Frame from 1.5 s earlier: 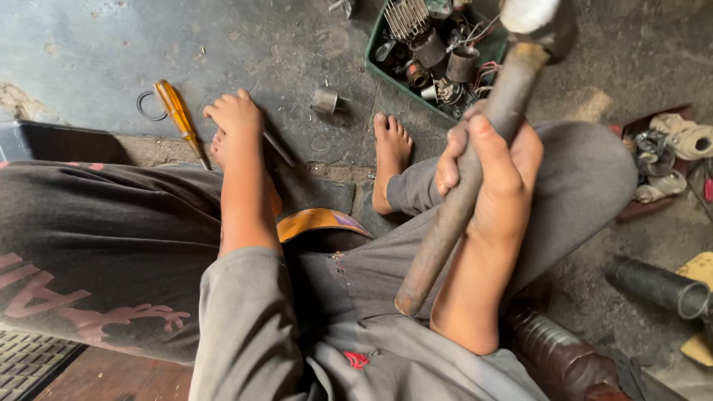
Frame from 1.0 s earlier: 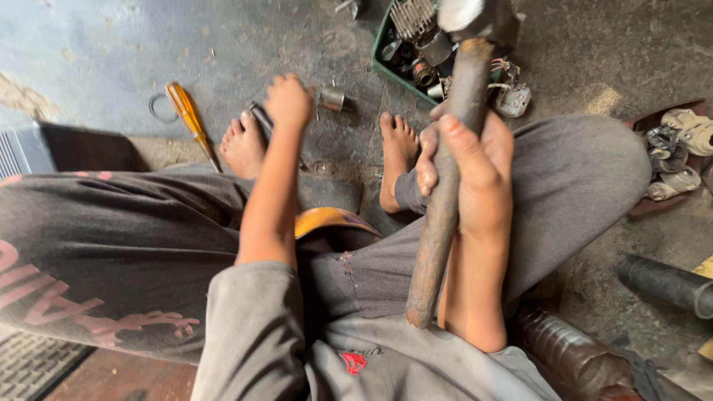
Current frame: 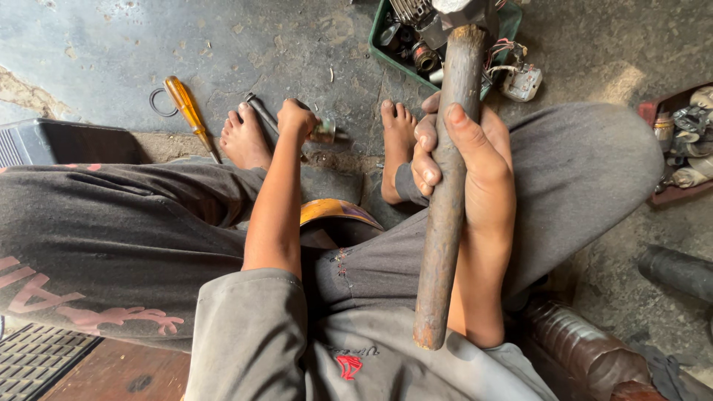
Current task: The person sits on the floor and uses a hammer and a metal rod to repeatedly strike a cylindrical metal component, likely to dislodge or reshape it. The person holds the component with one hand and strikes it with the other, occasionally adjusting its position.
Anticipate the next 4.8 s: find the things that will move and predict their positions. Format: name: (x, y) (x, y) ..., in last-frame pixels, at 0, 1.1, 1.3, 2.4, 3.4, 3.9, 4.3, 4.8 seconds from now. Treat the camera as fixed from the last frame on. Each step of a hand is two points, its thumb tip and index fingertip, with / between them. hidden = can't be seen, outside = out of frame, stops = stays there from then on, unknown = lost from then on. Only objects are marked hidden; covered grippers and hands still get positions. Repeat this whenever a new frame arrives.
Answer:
wooden-handled hammer: (451, 156) (464, 191) (461, 202) (440, 189) (396, 158) (396, 51) (403, 31) (405, 49)
metal rod: (272, 124) (272, 124) (272, 124) (272, 124) (297, 79) (299, 84) (306, 83) (293, 85)
cylindrical metal component: (323, 130) (321, 113) (323, 110) (321, 102) stops
left hand: (320, 119)/(306, 113) (305, 99)/(299, 95) (306, 94)/(300, 91) (261, 97)/(237, 97) (318, 68)/(304, 63) (317, 73)/(304, 68) (326, 71)/(310, 67) (302, 70)/(288, 68)
right hand: (462, 107)/(434, 104) (457, 171)/(445, 159) (457, 174)/(445, 163) (438, 158)/(419, 150) (371, 127)/(380, 129) (365, 41)/(380, 5) (366, 28)/outside (372, 49)/(386, 26)

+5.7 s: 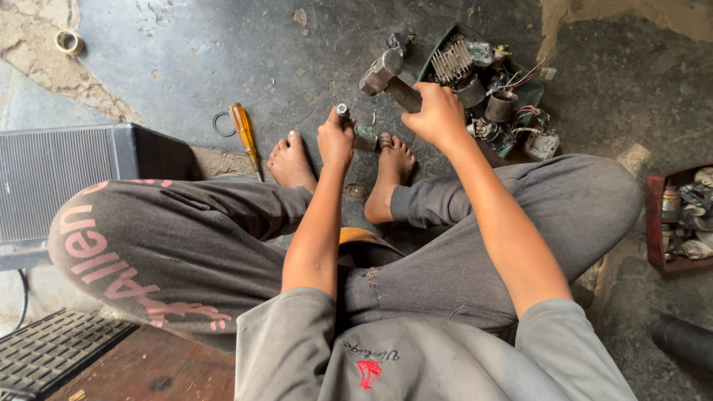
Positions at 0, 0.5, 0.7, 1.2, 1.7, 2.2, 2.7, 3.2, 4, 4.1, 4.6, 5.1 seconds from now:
wooden-handled hammer: (432, 115) (429, 125) (418, 119) (405, 115) (415, 110) (425, 109) (421, 124) (422, 126) (407, 133) (410, 128) (423, 108) (424, 111)
metal rod: (345, 124) (347, 126) (347, 128) (342, 124) (346, 130) (350, 130) (352, 128) (350, 129) (352, 133) (353, 128) (354, 160) (356, 151)
left hand: (352, 120)/(344, 115) (353, 123)/(347, 115) (354, 125)/(347, 117) (344, 122)/(339, 114) (356, 129)/(342, 124) (359, 127)/(346, 116) (361, 125)/(351, 121) (350, 122)/(353, 120) (361, 130)/(353, 118) (361, 125)/(352, 120) (367, 139)/(357, 134) (373, 155)/(361, 152)
right hand: (406, 115)/(414, 90) (403, 126)/(408, 98) (388, 116)/(399, 97) (381, 114)/(396, 98) (388, 110)/(403, 92) (401, 110)/(409, 94) (395, 127)/(404, 110) (394, 125)/(402, 112) (382, 130)/(388, 115) (384, 125)/(390, 110) (398, 105)/(408, 80) (401, 107)/(408, 84)

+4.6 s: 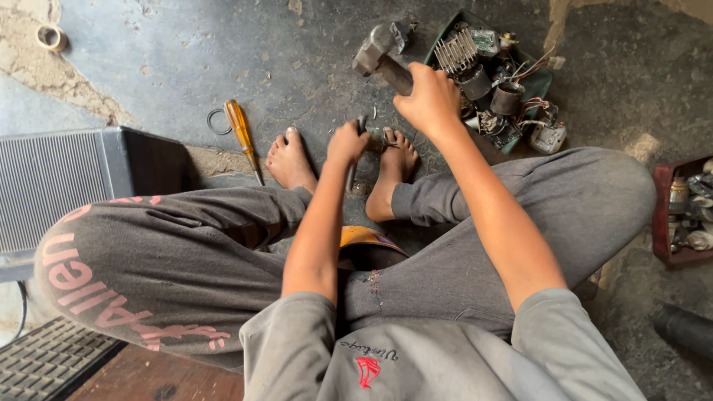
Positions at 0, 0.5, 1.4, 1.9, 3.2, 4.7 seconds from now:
wooden-handled hammer: (427, 100) (428, 103) (424, 101) (422, 94) (421, 113) (419, 133)
metal rod: (355, 154) (357, 144) (350, 130) (358, 103) (344, 121) (345, 113)
left hand: (368, 132)/(358, 126) (374, 148)/(362, 145) (365, 125)/(339, 123) (368, 93)/(357, 97) (354, 118)/(348, 114) (353, 111)/(345, 109)
right hand: (401, 98)/(410, 71) (404, 100)/(411, 75) (399, 99)/(408, 78) (398, 91)/(405, 78) (398, 112)/(398, 97) (390, 140)/(399, 123)

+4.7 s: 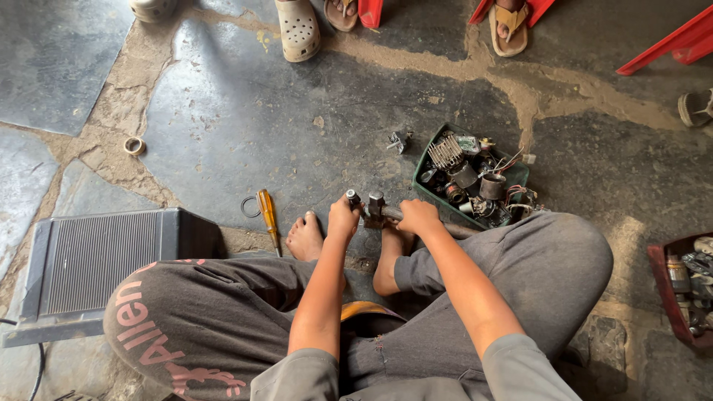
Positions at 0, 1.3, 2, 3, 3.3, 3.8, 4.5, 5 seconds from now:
wooden-handled hammer: (421, 221) (420, 220) (421, 220) (419, 222) (422, 221) (428, 220) (409, 215) (404, 220)
right hand: (395, 227)/(403, 212) (395, 228)/(401, 213) (400, 225)/(405, 215) (398, 223)/(404, 212) (405, 224)/(407, 213) (412, 222)/(414, 212) (382, 210)/(391, 196) (383, 210)/(384, 194)

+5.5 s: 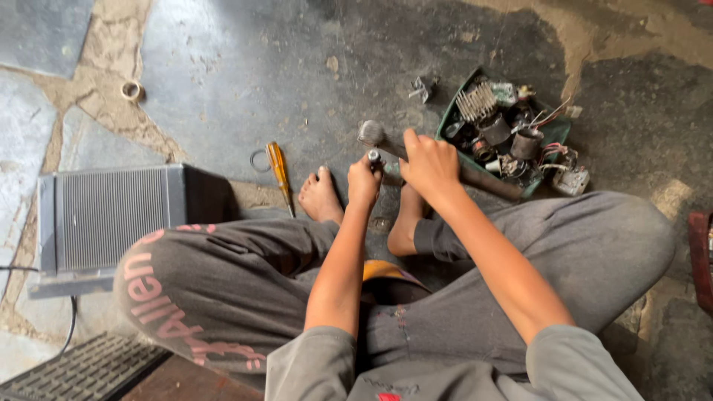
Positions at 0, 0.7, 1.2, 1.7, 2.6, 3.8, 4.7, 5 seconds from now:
wooden-handled hammer: (435, 164) (435, 169) (584, 184) (591, 223) (588, 233) (562, 223) stops
metal rod: (374, 164) (379, 166) (362, 183) (376, 205) (377, 191) (371, 147) (373, 153) (362, 155)
left hand: (379, 163)/(378, 158) (384, 166)/(376, 149) (375, 159)/(369, 167) (395, 194)/(375, 182) (395, 167)/(390, 178) (381, 138)/(374, 139) (380, 144)/(373, 143) (372, 146)/(366, 147)
right hand: (402, 159)/(411, 142) (404, 155)/(409, 133) (571, 161)/(575, 157) (596, 192)/(588, 198) (608, 192)/(591, 203) (577, 175)/(562, 182) stops

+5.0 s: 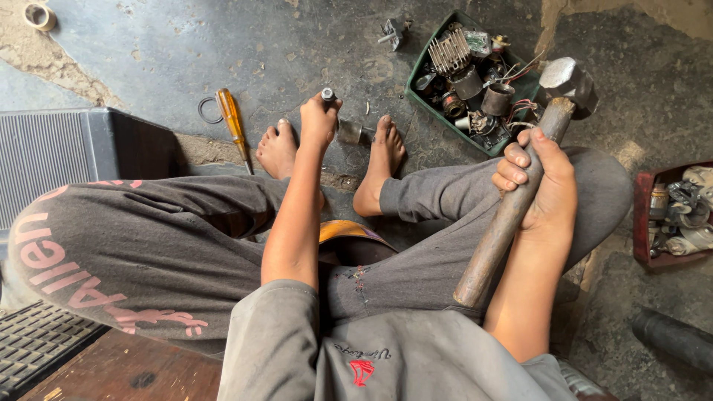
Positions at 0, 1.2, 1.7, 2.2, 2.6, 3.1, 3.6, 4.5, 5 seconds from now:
wooden-handled hammer: (526, 182) (449, 81) (439, 121) (448, 116) (447, 116) (466, 96) (471, 103) (531, 121) (531, 123)
metal rod: (329, 109) (353, 119) (334, 113) (343, 106) (345, 101) (343, 105) (349, 112) (309, 145) (340, 118)
left hand: (339, 99)/(332, 101) (355, 114)/(349, 100) (339, 98)/(326, 109) (352, 94)/(339, 98) (353, 92)/(342, 95) (348, 92)/(338, 101) (354, 102)/(341, 110) (343, 131)/(335, 126) (352, 109)/(350, 113)
right hand: (543, 134)/(529, 140) (426, 89)/(438, 64) (420, 127)/(428, 101) (429, 122)/(439, 94) (432, 129)/(442, 102) (443, 102)/(460, 83) (448, 109)/(467, 89) (506, 109)/(536, 107) (505, 111)/(539, 109)

